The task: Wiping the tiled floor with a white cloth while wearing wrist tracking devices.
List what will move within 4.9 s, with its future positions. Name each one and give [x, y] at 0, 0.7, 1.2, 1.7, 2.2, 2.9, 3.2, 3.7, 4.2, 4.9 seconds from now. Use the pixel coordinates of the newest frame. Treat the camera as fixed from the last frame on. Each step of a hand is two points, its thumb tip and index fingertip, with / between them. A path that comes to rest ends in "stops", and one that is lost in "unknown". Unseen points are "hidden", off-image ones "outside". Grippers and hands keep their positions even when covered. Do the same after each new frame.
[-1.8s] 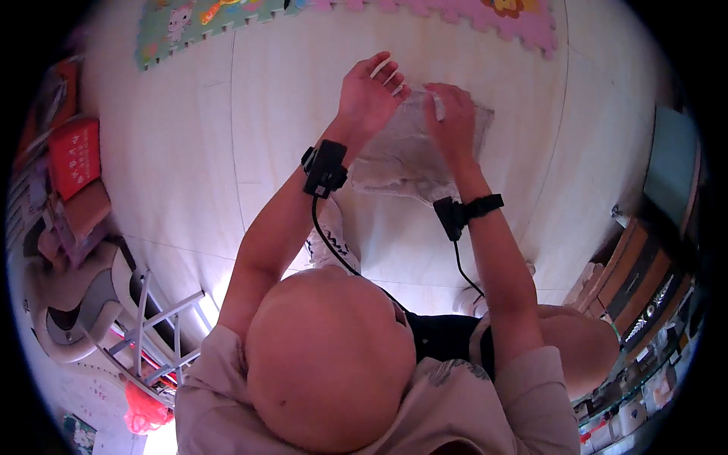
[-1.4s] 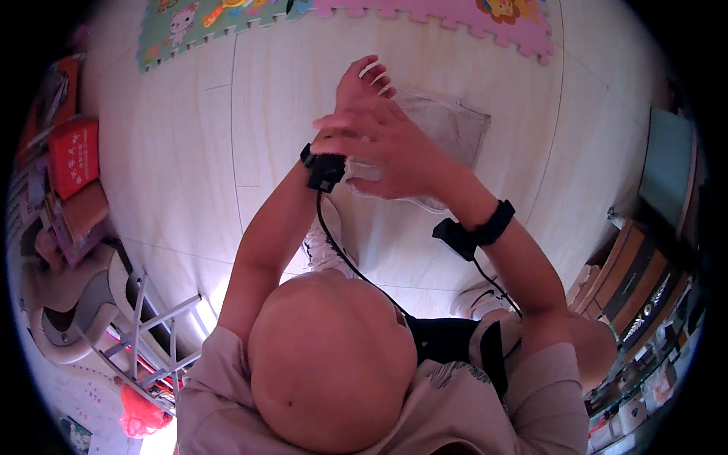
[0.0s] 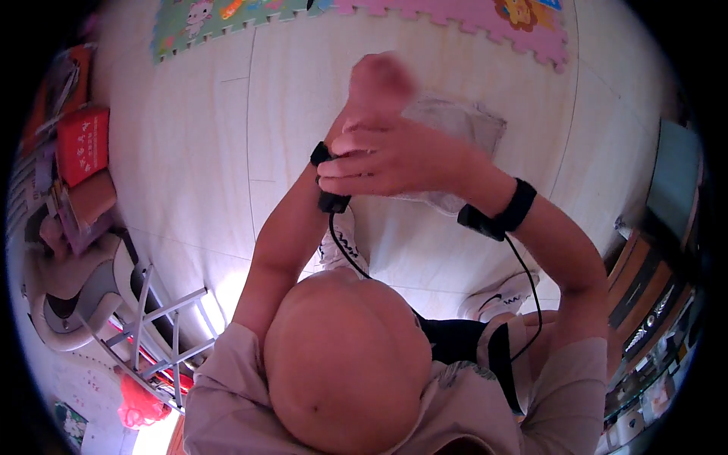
white cloth: [446, 136] [446, 136] [446, 136] [446, 136] [446, 136] [446, 136] [446, 136] [446, 135] [409, 65] [285, 88]
left hand: [386, 56]/[390, 59] [431, 49]/[439, 49] [384, 36]/[392, 35] [491, 92]/[481, 81] [533, 189]/[508, 170] [521, 175]/[497, 159] [454, 145]/[451, 127] [428, 125]/[432, 93] [412, 73]/[413, 43] [291, 102]/[275, 75]
right hand: [362, 173]/[333, 175] [377, 171]/[356, 176] [368, 166]/[346, 150] [548, 34]/[545, 27] [550, 67]/[543, 61] [557, 72]/[532, 44] [500, 92]/[499, 81] [441, 123]/[457, 95] [417, 72]/[433, 43] [292, 98]/[292, 63]

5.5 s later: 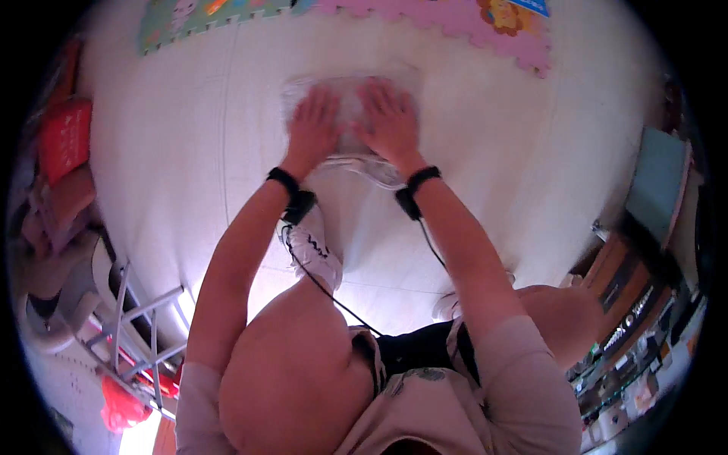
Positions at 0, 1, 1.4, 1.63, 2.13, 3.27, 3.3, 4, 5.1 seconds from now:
white cloth: [350, 125] [386, 153] [386, 145] [375, 141] [261, 69] [261, 62] [262, 65] [247, 70] [221, 87]
left hand: [357, 125]/[353, 93] [362, 114]/[376, 80] [278, 106]/[288, 73] [254, 100]/[256, 70] [245, 64]/[243, 40] [278, 54]/[282, 27] [278, 60]/[283, 32] [264, 66]/[270, 36] [231, 90]/[233, 58]
right hand: [367, 123]/[377, 90] [428, 129]/[435, 94] [356, 134]/[352, 101] [331, 128]/[333, 96] [258, 63]/[261, 39] [289, 54]/[298, 27] [289, 61]/[298, 33] [275, 66]/[280, 35] [240, 82]/[244, 56]

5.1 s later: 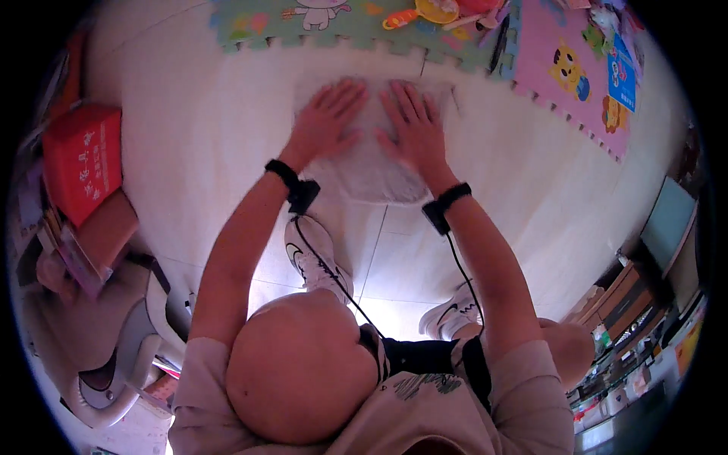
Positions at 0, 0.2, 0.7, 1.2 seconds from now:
white cloth: [374, 139] [359, 118] [371, 151] [378, 203]
left hand: [362, 131]/[369, 91] [349, 102]/[354, 62] [362, 150]/[368, 111] [369, 199]/[381, 164]
right hand: [382, 127]/[387, 93] [367, 99]/[372, 63] [381, 150]/[388, 117] [386, 193]/[391, 162]

